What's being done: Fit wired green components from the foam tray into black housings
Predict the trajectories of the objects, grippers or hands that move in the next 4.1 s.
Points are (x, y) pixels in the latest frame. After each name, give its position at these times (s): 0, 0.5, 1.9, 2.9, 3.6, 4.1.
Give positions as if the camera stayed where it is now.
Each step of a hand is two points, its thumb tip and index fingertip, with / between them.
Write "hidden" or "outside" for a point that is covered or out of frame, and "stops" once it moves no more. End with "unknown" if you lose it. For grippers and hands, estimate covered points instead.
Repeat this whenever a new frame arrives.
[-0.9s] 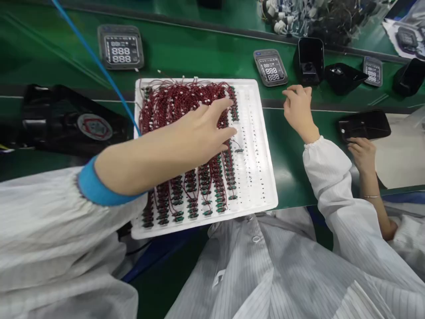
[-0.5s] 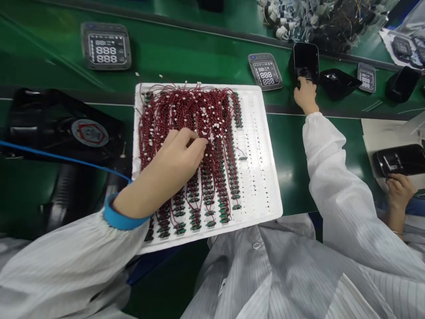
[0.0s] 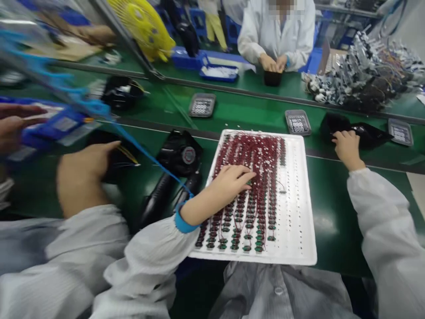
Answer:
black plastic housing: (335, 127) (349, 179) (345, 189) stops
small green component with red wires: hidden hidden hidden hidden (361, 298) (353, 229)
left hand: (249, 182)/(254, 175) (250, 192)/(250, 178) (256, 179)/(253, 179) outside/(324, 318) (357, 297)/(370, 301) (356, 235)/(351, 221)
right hand: (333, 140)/(332, 139) (335, 203)/(329, 201) (275, 210)/(269, 201) (294, 260)/(290, 264) (349, 275)/(345, 277) (355, 231)/(350, 225)

